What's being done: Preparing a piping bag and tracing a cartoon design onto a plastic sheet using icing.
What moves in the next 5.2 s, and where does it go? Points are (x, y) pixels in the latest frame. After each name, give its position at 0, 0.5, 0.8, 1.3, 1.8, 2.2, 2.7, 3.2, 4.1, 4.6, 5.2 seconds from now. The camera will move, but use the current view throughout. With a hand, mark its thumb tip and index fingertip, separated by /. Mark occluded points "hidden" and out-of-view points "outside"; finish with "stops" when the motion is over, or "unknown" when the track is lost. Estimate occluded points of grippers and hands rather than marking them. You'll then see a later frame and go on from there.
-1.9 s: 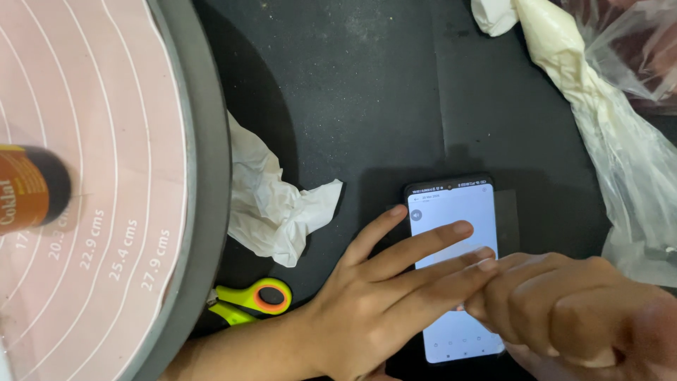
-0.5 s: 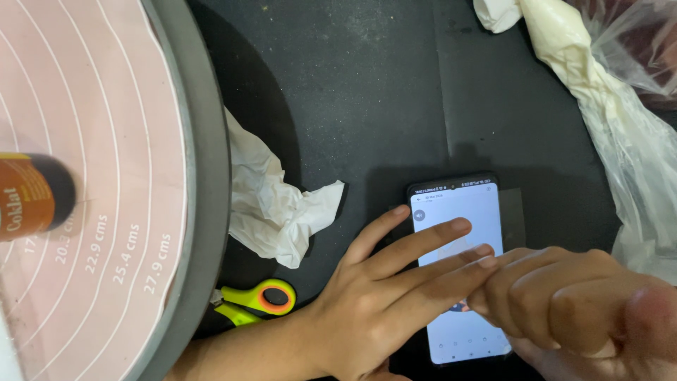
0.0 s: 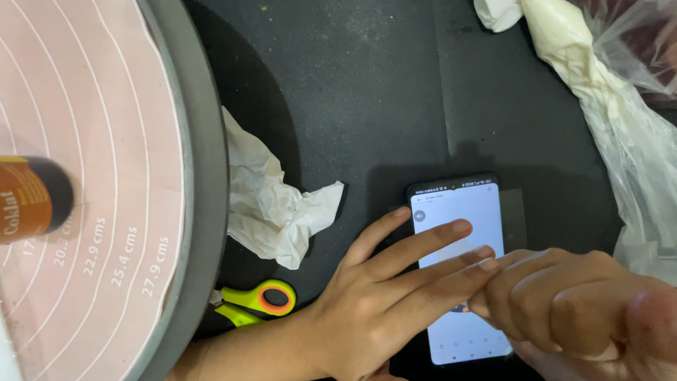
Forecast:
left hand: (429, 371)/(478, 266) (428, 364)/(476, 267) (428, 364)/(477, 271) (419, 369)/(477, 269) (420, 368)/(478, 267) (423, 365)/(477, 271) (417, 362)/(476, 272) (440, 355)/(479, 272) (440, 354)/(479, 274) (442, 347)/(477, 277) (433, 361)/(482, 277)
right hand: (647, 273)/(601, 344) (644, 270)/(598, 339) (641, 274)/(602, 344) (638, 271)/(599, 344) (638, 270)/(602, 343) (627, 270)/(602, 344) (635, 269)/(599, 344) (632, 270)/(603, 349) (633, 269)/(607, 346) (627, 272)/(602, 346) (629, 273)/(601, 348)

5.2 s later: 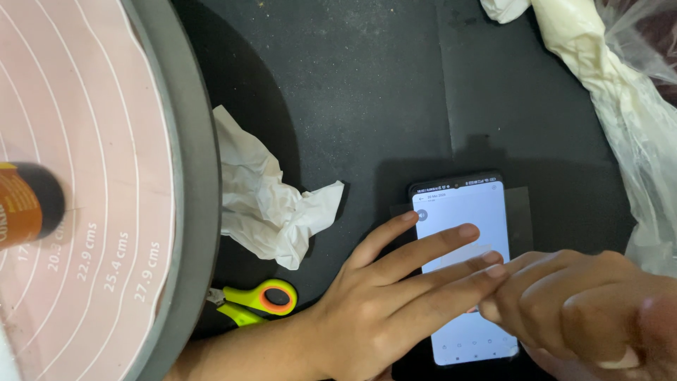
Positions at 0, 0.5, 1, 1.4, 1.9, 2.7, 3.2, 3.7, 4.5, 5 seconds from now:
left hand: (435, 366)/(487, 277) (431, 371)/(487, 275) (441, 362)/(487, 277) (440, 356)/(482, 271) (445, 352)/(481, 273) (433, 365)/(480, 269) (441, 361)/(481, 272) (442, 351)/(480, 272) (449, 349)/(484, 270) (451, 355)/(490, 271)
right hand: (642, 275)/(611, 350) (640, 271)/(611, 347) (639, 274)/(615, 347) (635, 279)/(615, 348) (636, 275)/(612, 345) (638, 271)/(601, 343) (635, 276)/(605, 344) (632, 271)/(612, 341) (635, 268)/(612, 338) (631, 269)/(600, 340)

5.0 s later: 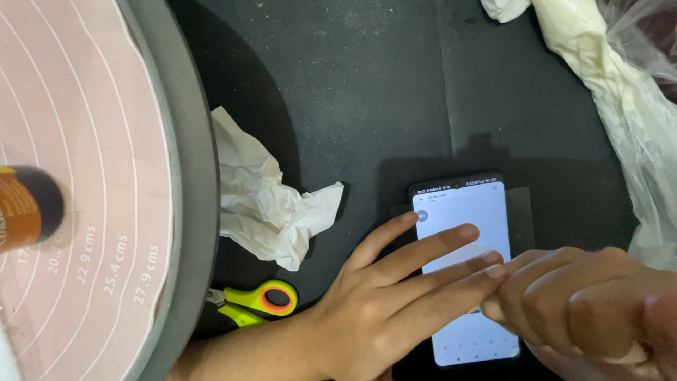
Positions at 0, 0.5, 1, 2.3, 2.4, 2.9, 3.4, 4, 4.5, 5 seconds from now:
left hand: (449, 360)/(490, 274) (427, 370)/(484, 275) (438, 360)/(485, 270) (447, 353)/(484, 272) (445, 353)/(486, 275) (446, 355)/(486, 272) (450, 352)/(488, 271) (436, 365)/(486, 275) (445, 360)/(486, 274) (442, 360)/(486, 273)
right hand: (634, 273)/(602, 344) (641, 276)/(610, 345) (630, 278)/(609, 344) (634, 271)/(609, 343) (636, 269)/(611, 341) (634, 275)/(606, 340) (612, 287)/(610, 344) (640, 279)/(613, 345) (634, 279)/(611, 348) (634, 277)/(614, 348)

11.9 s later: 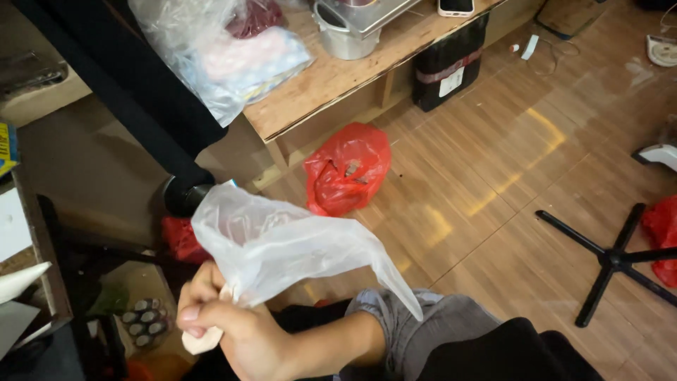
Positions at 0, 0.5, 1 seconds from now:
piping bag with peach icing: (241, 277) (263, 295) outside
right hand: (196, 318)/(217, 304) (210, 324)/(225, 322) (258, 346)/outside

